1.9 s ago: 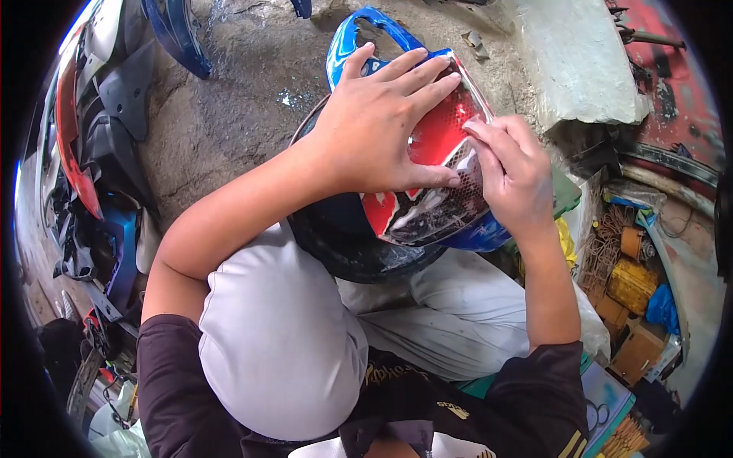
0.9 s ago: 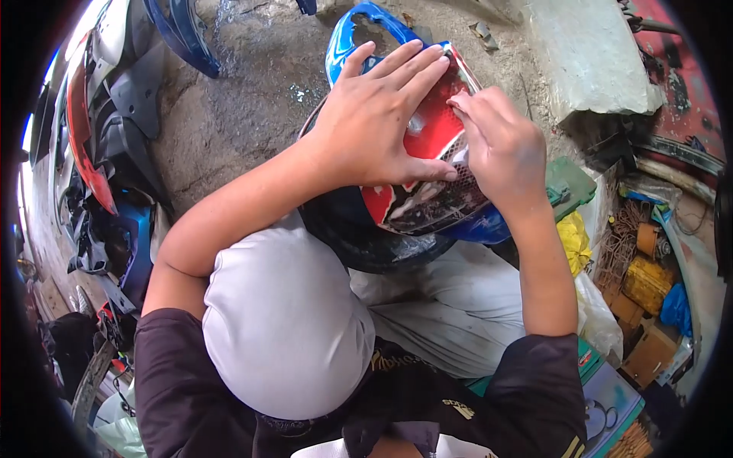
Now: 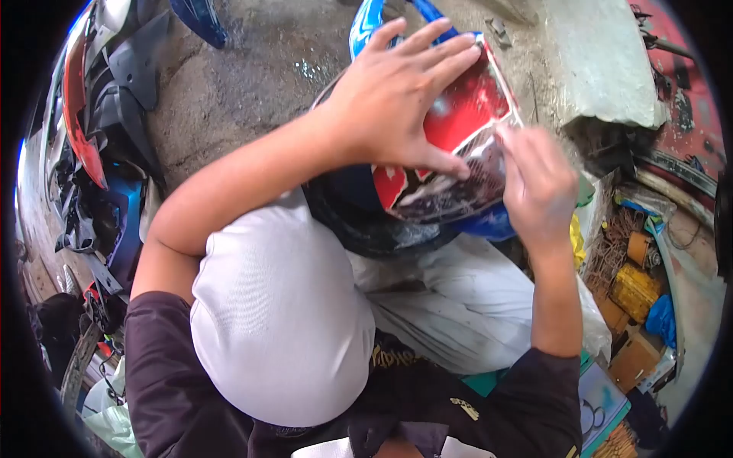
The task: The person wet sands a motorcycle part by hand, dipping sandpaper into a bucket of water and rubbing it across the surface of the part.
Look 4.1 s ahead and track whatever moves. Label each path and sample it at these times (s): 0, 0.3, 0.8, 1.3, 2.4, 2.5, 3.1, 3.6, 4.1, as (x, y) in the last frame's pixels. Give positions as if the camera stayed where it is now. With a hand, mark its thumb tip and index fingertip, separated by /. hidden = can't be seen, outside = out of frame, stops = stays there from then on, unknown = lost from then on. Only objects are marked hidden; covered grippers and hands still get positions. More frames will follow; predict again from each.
blue motorcycle tail cowl with red and clear light: (451, 137) (451, 135) (445, 143) (439, 145) (443, 145) (447, 143) (453, 152) (443, 149) (446, 153)
small piece of sandpaper: (499, 129) (502, 129) (475, 90) (473, 107) (471, 91) (495, 129) (475, 84) (499, 139) (486, 118)
left hand: (456, 163)/(476, 42) (446, 156)/(469, 36) (445, 156)/(465, 39) (429, 155)/(468, 49) (442, 147)/(471, 44) (446, 147)/(475, 43) (447, 164)/(476, 55) (439, 152)/(466, 48) (439, 153)/(468, 49)
right hand: (504, 143)/(496, 120) (508, 148)/(500, 127) (483, 107)/(474, 86) (479, 129)/(474, 111) (477, 109)/(473, 91) (494, 144)/(492, 126) (483, 102)/(481, 87) (494, 138)/(493, 127) (490, 131)/(487, 118)

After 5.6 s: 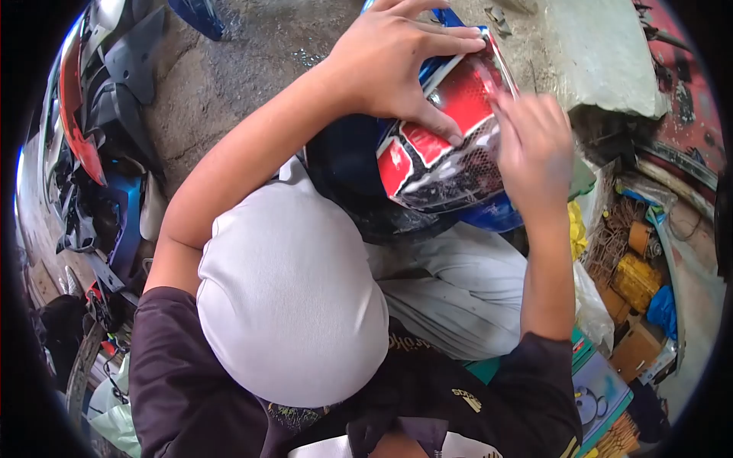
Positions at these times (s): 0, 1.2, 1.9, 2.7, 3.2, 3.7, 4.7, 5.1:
blue motorcycle tail cowl with red and clear light: (455, 133) (465, 139) (458, 137) (459, 142) (464, 142) (462, 146) (466, 143) (470, 142)
small piece of sandpaper: (494, 100) (509, 117) (485, 83) (484, 91) (509, 131) (491, 90) (514, 130) (533, 102)
left hand: (439, 126)/(481, 43) (451, 138)/(488, 42) (442, 137)/(478, 39) (438, 142)/(483, 49) (446, 136)/(487, 46) (440, 131)/(486, 50) (444, 129)/(486, 46) (435, 137)/(485, 47)
right hand: (496, 114)/(492, 101) (510, 128)/(509, 119) (493, 102)/(488, 86) (492, 114)/(485, 94) (509, 141)/(504, 124) (506, 114)/(499, 95) (519, 148)/(514, 131) (529, 104)/(523, 93)

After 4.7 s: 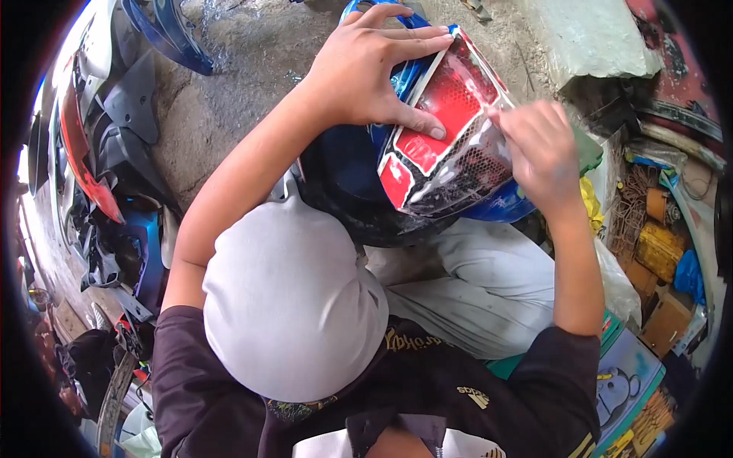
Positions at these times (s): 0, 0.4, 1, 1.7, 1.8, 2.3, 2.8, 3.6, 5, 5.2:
blue motorcycle tail cowl with red and clear light: (449, 135) (452, 134) (477, 139) (411, 207) (407, 198) (404, 215) (418, 214) (424, 195) (423, 201) (422, 203)
small piece of sandpaper: (494, 113) (507, 81) (579, 127) (459, 253) (448, 244) (450, 241) (458, 217) (451, 230) (462, 215) (458, 215)
left hand: (425, 126)/(449, 36) (418, 135)/(447, 38) (414, 107)/outside (479, 188)/(508, 105) (464, 179)/(495, 107) (420, 246)/(398, 157) (431, 245)/(443, 178) (423, 255)/(447, 187) (434, 256)/(450, 204) (432, 256)/(450, 205)
right hand: (502, 131)/(493, 114) (503, 84)/(496, 75) (578, 131)/(571, 111) (472, 244)/(468, 225) (457, 237)/(454, 222) (450, 240)/(439, 230) (458, 226)/(458, 217) (452, 237)/(453, 229) (464, 218)/(472, 215) (461, 229)/(468, 226)

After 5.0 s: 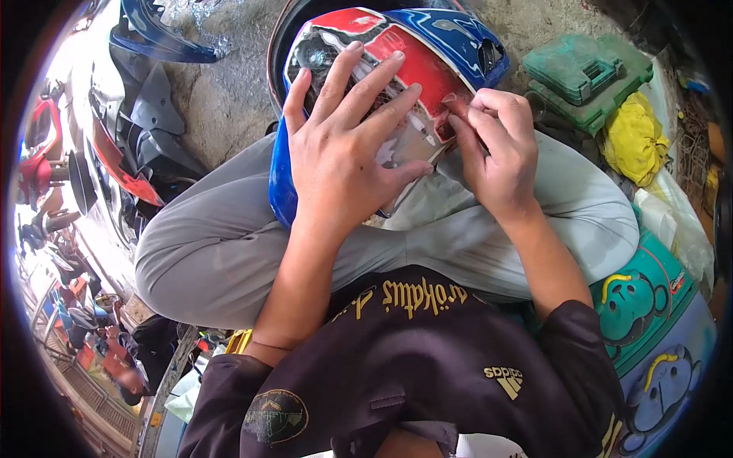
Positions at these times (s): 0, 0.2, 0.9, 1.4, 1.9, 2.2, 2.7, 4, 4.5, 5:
small piece of sandpaper: (451, 110) (444, 110) (424, 135) (425, 129) (446, 111) (464, 97) (447, 110) (468, 91) (456, 108) (438, 117)
left hand: (424, 167)/(418, 92) (422, 168)/(418, 93) (410, 174)/(415, 94) (406, 175)/(416, 91) (404, 174)/(414, 90) (403, 177)/(413, 90) (405, 169)/(416, 79) stops
right hand: (458, 115)/(463, 107) (457, 130)/(459, 121) (456, 145)/(441, 130) (455, 148)/(442, 137) (474, 125)/(462, 112) (473, 121)/(466, 108) (467, 128)/(452, 113) (480, 108)/(467, 94) (480, 117)/(461, 107) (454, 131)/(440, 123)

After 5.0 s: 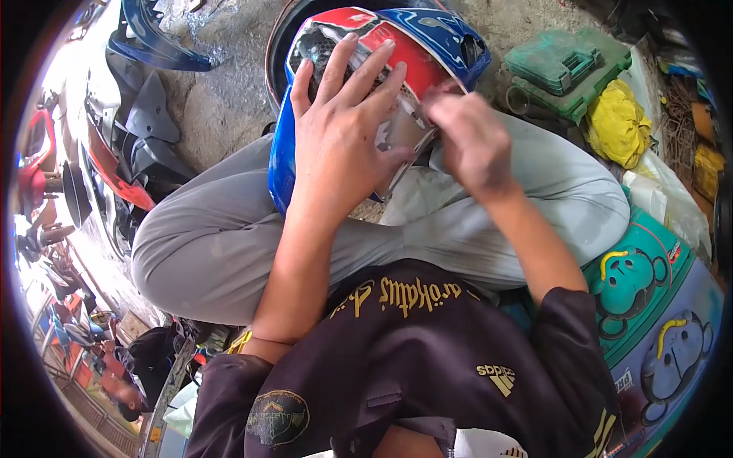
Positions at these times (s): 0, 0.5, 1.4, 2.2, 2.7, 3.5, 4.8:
small piece of sandpaper: (428, 101) (426, 103) (425, 104) (440, 94) (454, 88) (430, 110) (444, 87)
left hand: (402, 154)/(404, 67) (402, 155)/(404, 68) (398, 150)/(399, 75) (399, 149)/(400, 76) (399, 154)/(399, 68) (385, 156)/(397, 68) (387, 159)/(396, 71)
right hand: (443, 113)/(431, 105) (445, 106)/(447, 93) (443, 113)/(436, 100) (459, 106)/(454, 96) (459, 101)/(459, 91) (447, 117)/(438, 109) (464, 107)/(445, 80)

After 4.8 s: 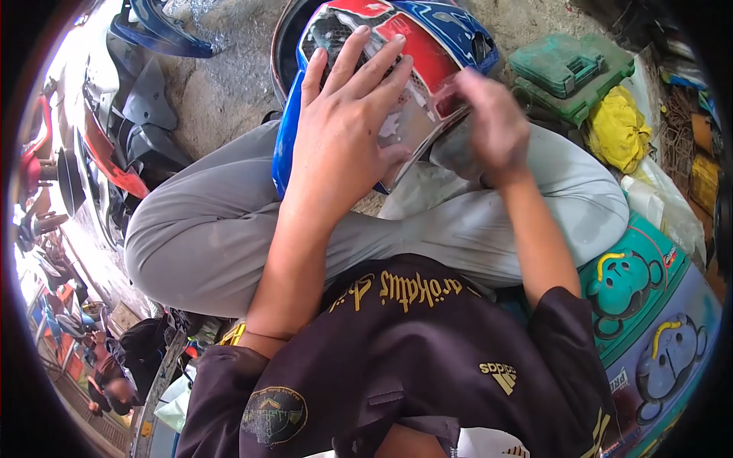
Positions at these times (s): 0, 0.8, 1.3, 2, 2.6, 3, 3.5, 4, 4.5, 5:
small piece of sandpaper: (456, 81) (455, 82) (439, 97) (448, 90) (451, 83) (433, 107) (426, 107) (433, 107) (427, 112) (424, 113)
right hand: (474, 103)/(458, 75) (474, 97)/(464, 67) (460, 108)/(446, 82) (469, 102)/(457, 88) (472, 92)/(472, 77) (455, 115)/(446, 107) (449, 113)/(447, 100) (461, 107)/(452, 94) (451, 116)/(449, 100) (448, 114)/(446, 97)

